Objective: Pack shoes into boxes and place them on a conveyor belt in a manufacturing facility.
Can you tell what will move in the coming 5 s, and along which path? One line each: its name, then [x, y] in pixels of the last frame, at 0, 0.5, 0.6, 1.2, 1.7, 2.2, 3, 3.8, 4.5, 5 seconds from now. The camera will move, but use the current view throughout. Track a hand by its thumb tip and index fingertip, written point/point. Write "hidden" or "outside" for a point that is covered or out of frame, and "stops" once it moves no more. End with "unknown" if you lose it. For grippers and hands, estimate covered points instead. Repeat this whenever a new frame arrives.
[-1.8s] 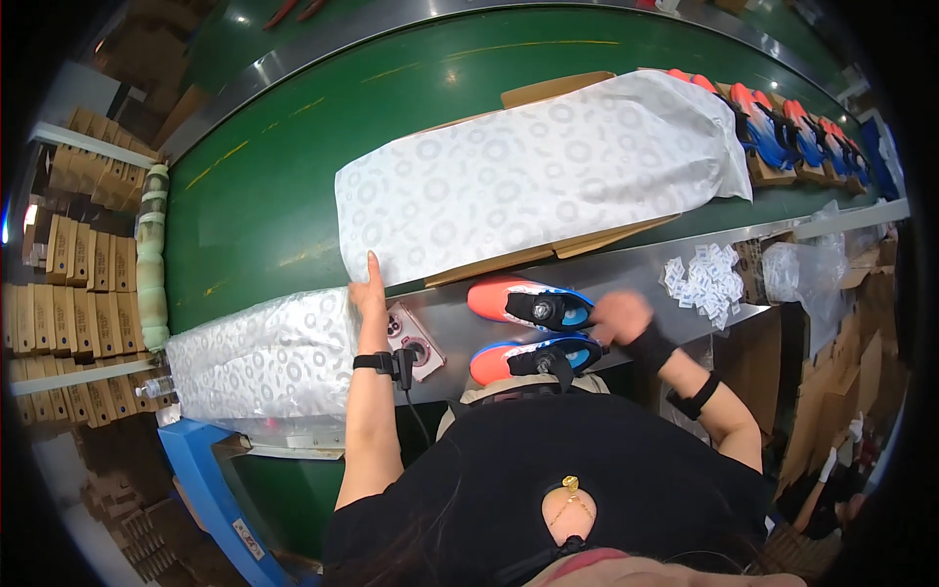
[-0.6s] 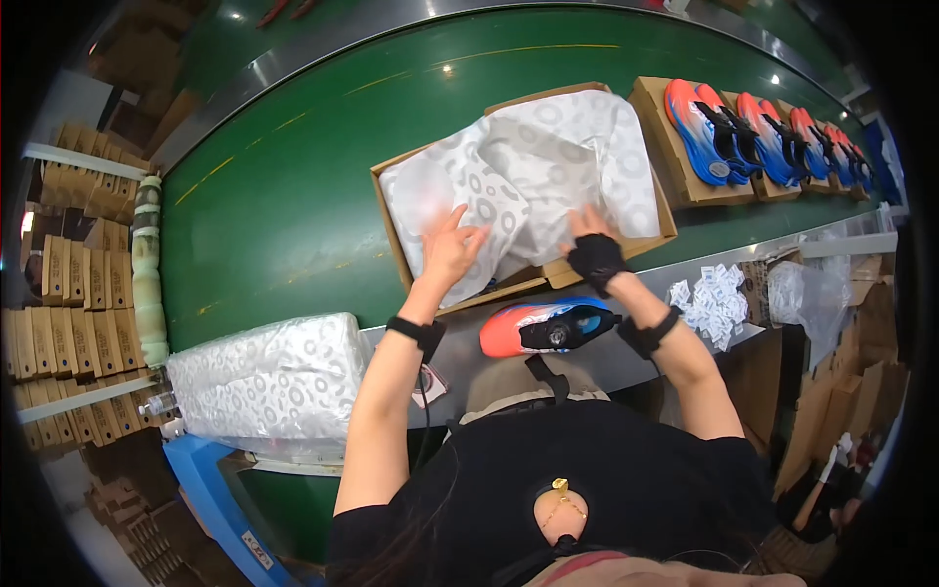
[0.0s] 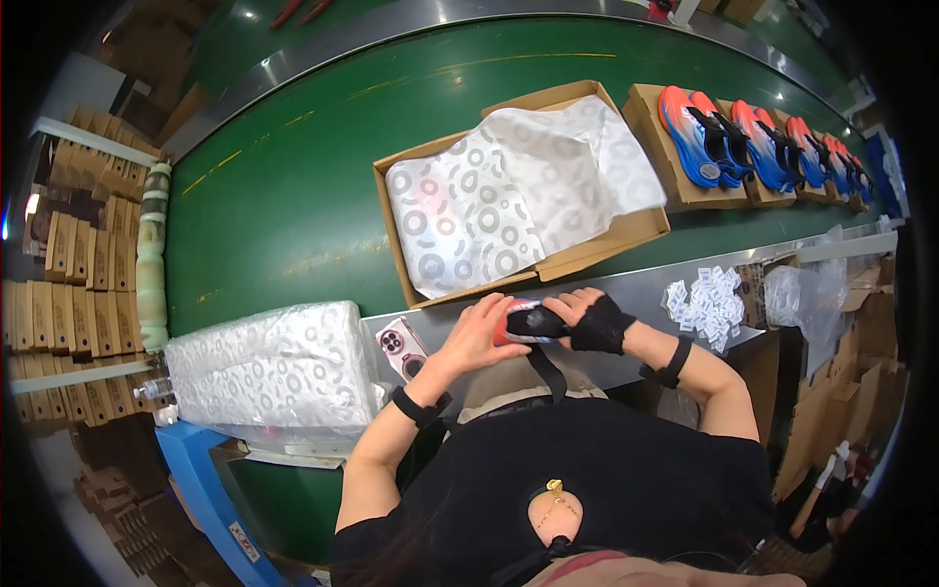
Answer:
brown cardboard shoebox: [521, 198] [521, 198] [521, 198] [440, 212] [450, 197] [289, 317] [298, 541] hidden hidden hidden
orange and blue sneaker: [528, 321] [449, 200] [466, 200] hidden hidden hidden hidden hidden hidden hidden
orange and blue sneaker: [690, 138] [690, 138] [690, 138] [690, 138] [690, 138] [690, 138] [690, 138] [684, 163] [584, 311] [552, 362]
orange and blue sneaker: [720, 138] [720, 138] [720, 138] [720, 138] [720, 138] [720, 138] [720, 138] [723, 189] [632, 284] [590, 322]
left hand: [524, 349]/[511, 297] [443, 200]/[449, 198] [463, 196]/[470, 200] [405, 258]/[407, 267] [399, 238]/[421, 237] [259, 380]/[278, 345] [376, 325]/[378, 320] [448, 306]/[447, 300] [581, 255]/[575, 233] [585, 303]/[571, 296]
right hand: [563, 336]/[546, 301] [552, 324]/[547, 299] [553, 320]/[550, 299] [524, 260]/[494, 242] [527, 236]/[501, 217] [560, 300]/[559, 265] [564, 312]/[565, 286] [685, 175]/[695, 167] [621, 347]/[633, 314] [606, 194]/[614, 177]

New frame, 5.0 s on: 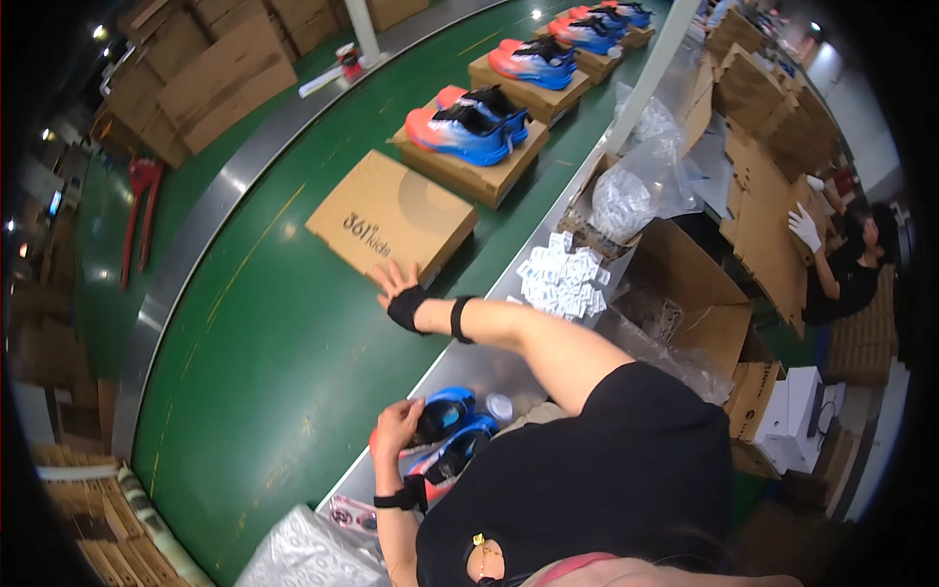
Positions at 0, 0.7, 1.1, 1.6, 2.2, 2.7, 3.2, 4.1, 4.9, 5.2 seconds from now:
brown cardboard shoebox: [390, 220] [368, 322] [363, 325] [346, 380] stops
orange and blue sneaker: [458, 452] [458, 452] [458, 452] [458, 452] [458, 452] [458, 452] [458, 452] [458, 452] [442, 464] [386, 474]
orange and blue sneaker: [436, 415] [415, 424] stops
small white desiccant packet: hidden hidden [493, 315] [475, 337] [456, 359] [394, 375] [334, 423] hidden hidden hidden
patterned white tissue sheet: hidden hidden hidden hidden hidden hidden [249, 504] [346, 306] [357, 346] [348, 349]
left hand: [423, 402]/[417, 401] [377, 414]/[368, 416] [372, 422]/[363, 421] [294, 486]/[288, 484] [299, 514]/[294, 510] [289, 520]/[284, 516] [258, 503]/[254, 498] [296, 474]/[306, 466] [280, 464]/[300, 459] [271, 470]/[293, 470]
right hand: [381, 299]/[376, 279] [479, 259]/[495, 235] [494, 334]/[495, 321] [473, 336]/[475, 326] [458, 355]/[462, 342] [397, 369]/[402, 357] [319, 520]/[281, 491] [444, 225]/[466, 219] [478, 453]/[474, 442] [424, 460]/[425, 451]

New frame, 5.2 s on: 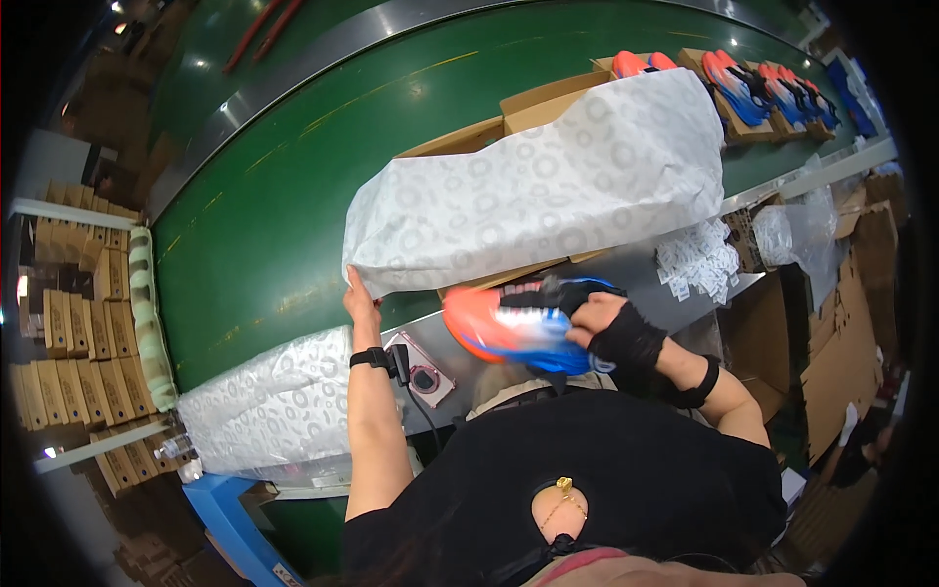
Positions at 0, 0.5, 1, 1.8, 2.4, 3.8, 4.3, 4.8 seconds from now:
brown cardboard shoebox: [514, 125] [514, 125] [514, 125] [514, 125] [441, 197] [297, 529] hidden hidden
orange and blue sneaker: [516, 329] [448, 229] hidden hidden hidden hidden hidden hidden
orange and blue sneaker: [565, 293] [565, 293] [549, 306] [416, 233] hidden hidden hidden hidden
patterned white tissue sheet: [536, 191] [519, 175] [511, 193] [521, 190] hidden hidden hidden hidden
small white desiccant packet: hidden hidden hidden hidden hidden hidden [656, 247] [599, 264]
left hand: [348, 266]/[368, 278] [377, 245]/[391, 237] [474, 261]/[457, 231] [407, 247]/[418, 247] [371, 250]/[387, 248] [298, 519]/[313, 504] [401, 302]/[409, 297] [629, 268]/[625, 264]
right hand: [572, 335]/[575, 327] [465, 240]/[476, 246] [569, 340]/[545, 306] [533, 293]/[524, 261] [541, 244]/[519, 217] [600, 295]/[601, 274] [657, 248]/[658, 250] [620, 278]/[607, 251]

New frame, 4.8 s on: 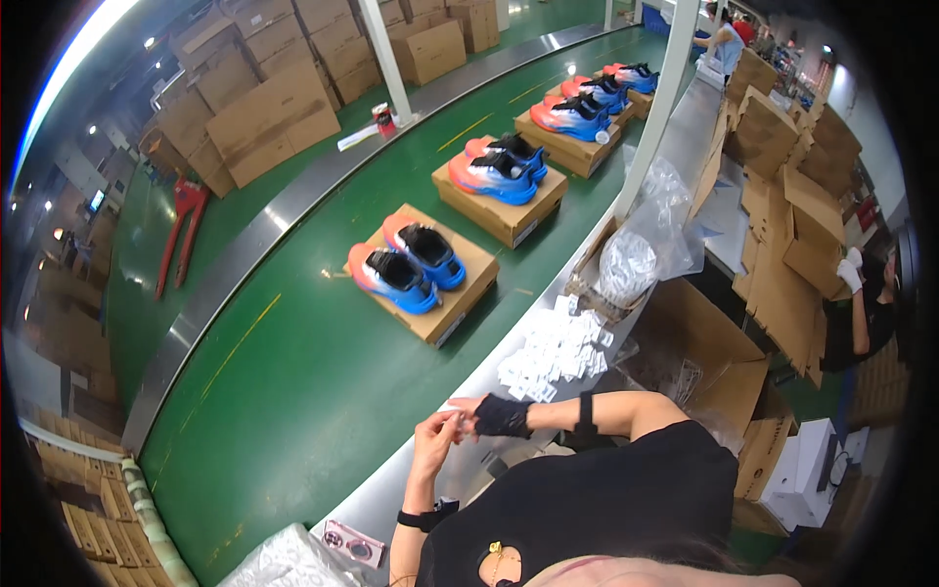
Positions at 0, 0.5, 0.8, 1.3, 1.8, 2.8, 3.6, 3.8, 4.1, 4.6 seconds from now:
brown cardboard shoebox: [425, 282] [425, 282] [425, 282] [425, 282] [425, 282] [401, 300] [366, 387] stops
orange and blue sneaker: [392, 277] [392, 277] [392, 298] [374, 479] [369, 501] [442, 494] stops
orange and blue sneaker: [425, 251] [425, 251] [419, 265] [376, 435] [349, 461] [436, 459] stops
small white desiccant packet: [453, 415] [394, 465] [383, 482] hidden hidden hidden [373, 449] stops
left hand: [458, 418]/[460, 412] [381, 464]/[381, 461] [372, 486]/[374, 480] [351, 423]/[352, 417] [339, 448]/[336, 440] [403, 432]/[405, 437] [303, 502]/[301, 499] [317, 571]/[303, 566] [319, 578]/[308, 582] [325, 581]/[308, 580]
right hand: [460, 426]/[446, 406] [430, 308]/[423, 281] [415, 320]/[420, 299] [405, 454]/[403, 418] [409, 494]/[399, 466] [414, 362]/[400, 343] [518, 425]/[512, 401] [523, 417]/[515, 392] [519, 416]/[513, 392] [520, 412]/[522, 386]

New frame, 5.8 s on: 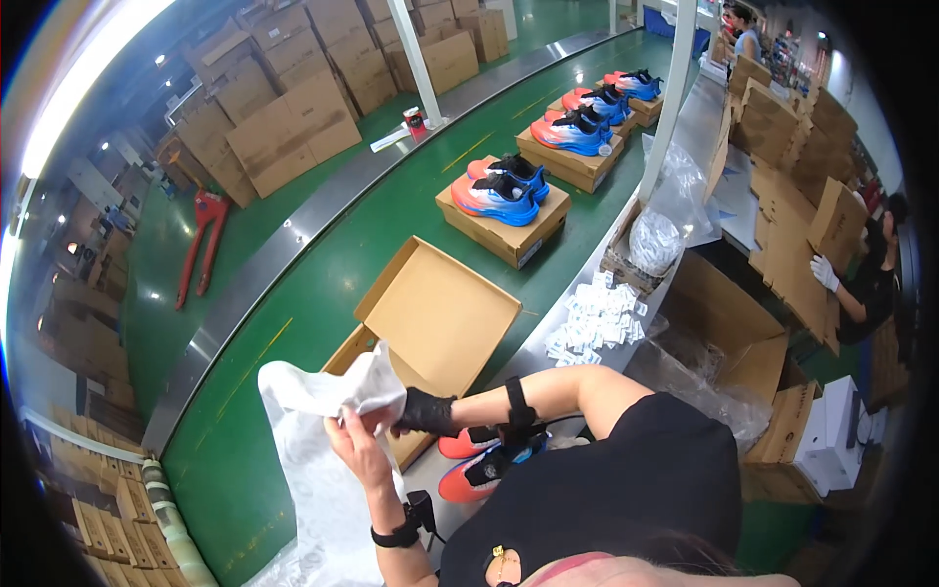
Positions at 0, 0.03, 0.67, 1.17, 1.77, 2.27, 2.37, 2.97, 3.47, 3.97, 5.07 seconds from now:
brown cardboard shoebox: [421, 330] [421, 330] [421, 330] [421, 330] [421, 330] [421, 330] [421, 330] [421, 330] [421, 330] [421, 330] [384, 352]
orange and blue sneaker: [490, 468] [490, 468] [490, 468] [490, 468] [487, 471] [388, 365] [384, 387] hidden hidden hidden hidden
orange and blue sneaker: [477, 439] [477, 439] [477, 439] [477, 439] [477, 439] [477, 439] [477, 439] [480, 432] [437, 421] [403, 381] [376, 382]
patterned white tissue sheet: [326, 448] [322, 445] [401, 308] [418, 318] [422, 315] [400, 331] [383, 331] [381, 339] [337, 342] stops
left hand: [345, 416]/[345, 404] [348, 404]/[348, 392] [369, 457]/[338, 458] [350, 451]/[351, 453] [381, 448]/[385, 445] [370, 471]/[365, 470] [379, 449]/[370, 444] [431, 391]/[427, 397] [442, 452]/[416, 423] [399, 429]/[396, 408] [379, 382]/[390, 394]
right hand: [385, 435]/[380, 426] [378, 425]/[376, 421] [509, 221]/[510, 223] [535, 289]/[535, 272] [538, 452]/[537, 448] [421, 391]/[425, 378] [410, 407]/[412, 391] [527, 439]/[486, 421] [423, 409]/[397, 400] [393, 360]/[398, 367] [450, 381]/[455, 377]

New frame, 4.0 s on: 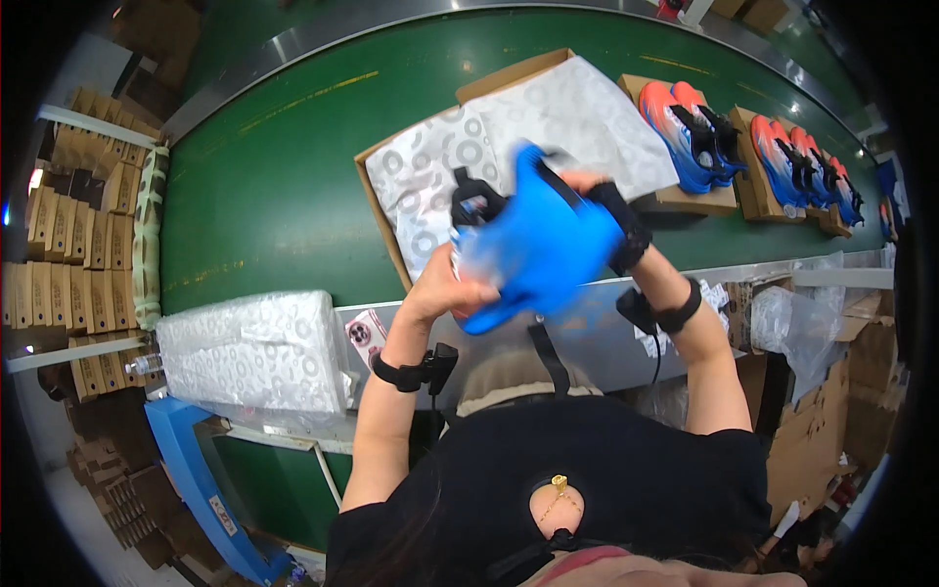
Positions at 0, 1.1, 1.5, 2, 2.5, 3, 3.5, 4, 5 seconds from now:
brown cardboard shoebox: [491, 169] [501, 172] [451, 203] [439, 200] [243, 437] outside outside hidden hidden
orange and blue sneaker: [536, 242] [463, 191] hidden hidden hidden hidden hidden hidden hidden
brown cardboard shoebox: [693, 191] [693, 191] [693, 191] [693, 191] [643, 154] [570, 236] [570, 236] [570, 236] [543, 199]
orange and blue sneaker: [675, 136] [675, 136] [675, 136] [675, 136] [675, 136] [675, 136] [521, 190] [485, 365] [482, 374]
orange and blue sneaker: [709, 132] [709, 132] [709, 132] [709, 132] [709, 132] [709, 132] [588, 185] [496, 316] [496, 326]
left hand: [487, 287]/[490, 253] [467, 194]/[466, 211] [381, 246]/[395, 245] [383, 246]/[400, 238] [261, 463]/[258, 438] [332, 332]/[343, 323] [395, 317]/[399, 311] [476, 253]/[459, 243] [417, 265]/[404, 252]
right hand: [545, 213]/[538, 221] [543, 252]/[547, 251] [538, 252]/[509, 232] [518, 248]/[500, 215] [629, 185]/[626, 198] [550, 264]/[562, 241] [555, 258]/[567, 233] [525, 382]/[517, 368] [628, 311]/[631, 298]

